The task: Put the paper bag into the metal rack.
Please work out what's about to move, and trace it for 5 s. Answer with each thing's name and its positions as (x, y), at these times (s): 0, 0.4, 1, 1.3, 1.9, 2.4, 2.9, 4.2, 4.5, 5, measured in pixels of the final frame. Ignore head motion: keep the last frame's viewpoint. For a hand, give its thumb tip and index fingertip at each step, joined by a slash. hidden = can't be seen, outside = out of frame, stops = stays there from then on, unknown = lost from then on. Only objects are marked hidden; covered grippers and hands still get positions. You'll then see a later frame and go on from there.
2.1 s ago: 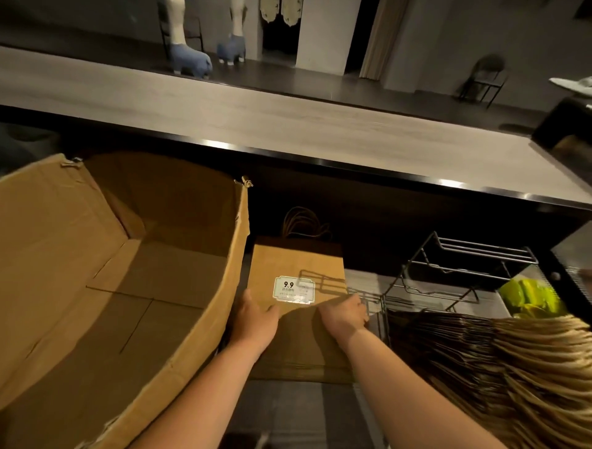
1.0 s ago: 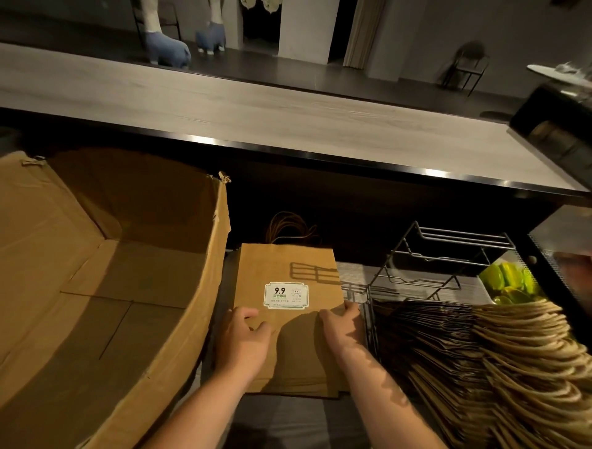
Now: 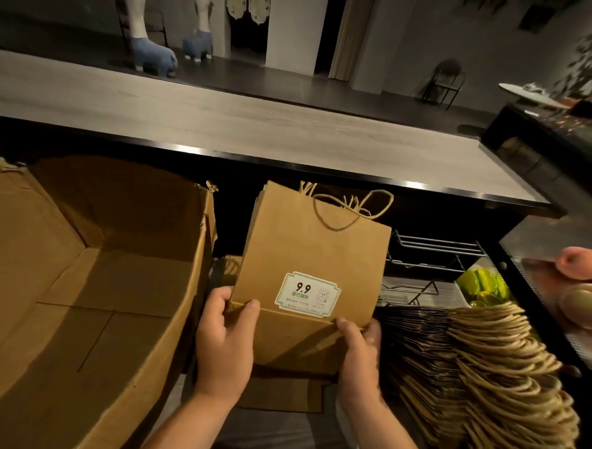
bunch of wide brown paper bags: (310, 278) (287, 305) (316, 259) (441, 136) (485, 237) (430, 266) (432, 294) (439, 303) stops
bunch of wide brown paper bags: (278, 393) (278, 393) (278, 393) (278, 393) (278, 393) (278, 393) (278, 393) (278, 393) (272, 340) (277, 335)
left hand: (252, 297)/(253, 290) (228, 340)/(231, 328) (250, 280)/(246, 260) (334, 190)/(305, 160) (389, 253)/(399, 227) (368, 281)/(350, 272) (372, 300)/(387, 296) (275, 288)/(271, 277) (248, 318)/(222, 295) (254, 320)/(233, 299)
right hand: (337, 316)/(356, 305) (324, 343)/(334, 322) (367, 308)/(374, 292) (508, 208)/(526, 164) (504, 275)/(501, 248) (461, 296)/(454, 279) (473, 311)/(462, 308) (289, 296)/(294, 277) (292, 308)/(299, 312) (296, 308)/(317, 305)

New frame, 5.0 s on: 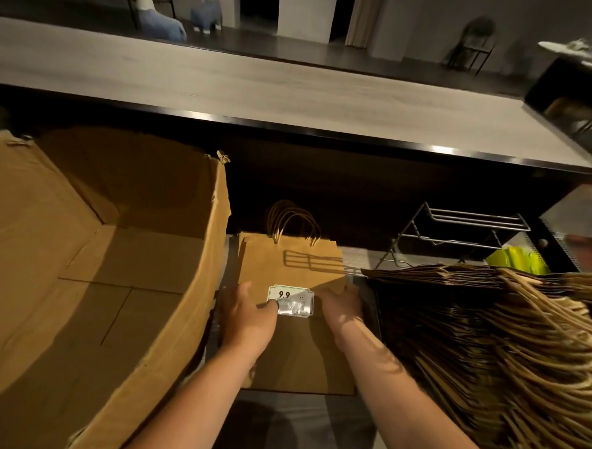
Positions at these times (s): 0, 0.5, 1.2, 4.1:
bunch of wide brown paper bags: (294, 313) (308, 299) (293, 295) (485, 281)
left hand: (270, 298)/(248, 277) (267, 296)/(256, 281) (260, 314)/(259, 310) (382, 265)/(407, 246)
right hand: (313, 286)/(335, 284) (340, 294)/(358, 285) (336, 303)/(355, 287) (536, 263)/(529, 248)

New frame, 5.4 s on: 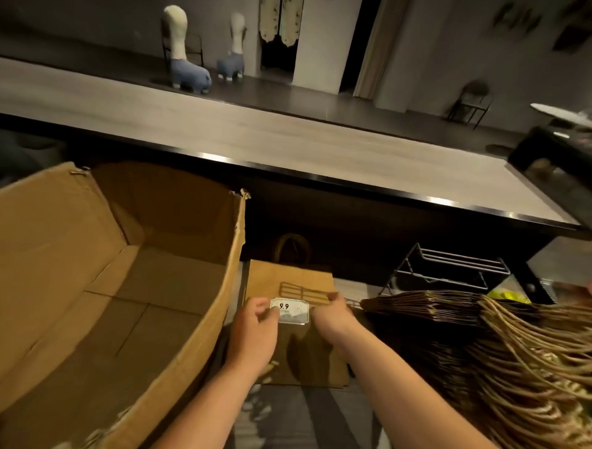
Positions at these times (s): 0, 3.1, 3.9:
bunch of wide brown paper bags: (294, 319) hidden (467, 108)

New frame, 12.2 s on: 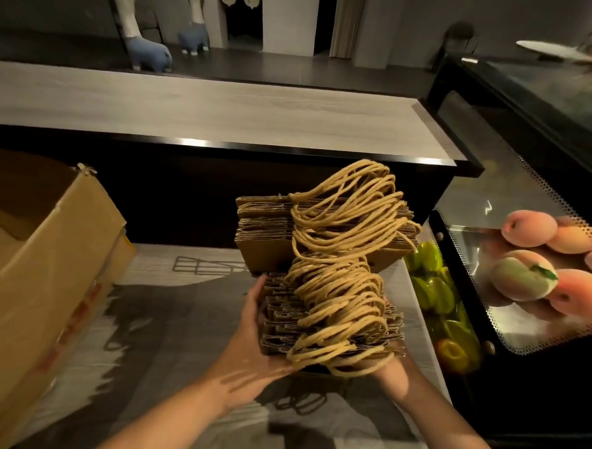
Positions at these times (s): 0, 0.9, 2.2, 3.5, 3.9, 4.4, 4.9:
thick stack of narrow brown paper bags: (328, 319) (327, 314) (324, 289) (314, 290) (317, 304) (320, 323) (322, 329)
left hand: (316, 373)/(270, 270) (297, 334)/(289, 276) (310, 332)/(275, 240) (302, 320)/(297, 292) unknown
right hand: (343, 385)/(352, 316) (331, 355)/(342, 321) (338, 308)/(365, 248) (323, 318)/(359, 273) unknown

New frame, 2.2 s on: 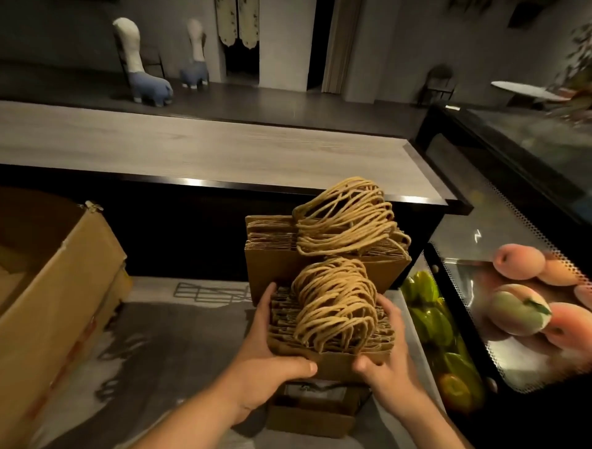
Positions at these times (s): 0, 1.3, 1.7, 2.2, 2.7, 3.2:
thick stack of narrow brown paper bags: (328, 329) (317, 327) (320, 341) (324, 362) (330, 373) (326, 372)
left hand: (315, 373)/(279, 279) (305, 359)/(299, 329) unknown
right hand: (344, 350)/(367, 286) (326, 356)/(360, 309) unknown

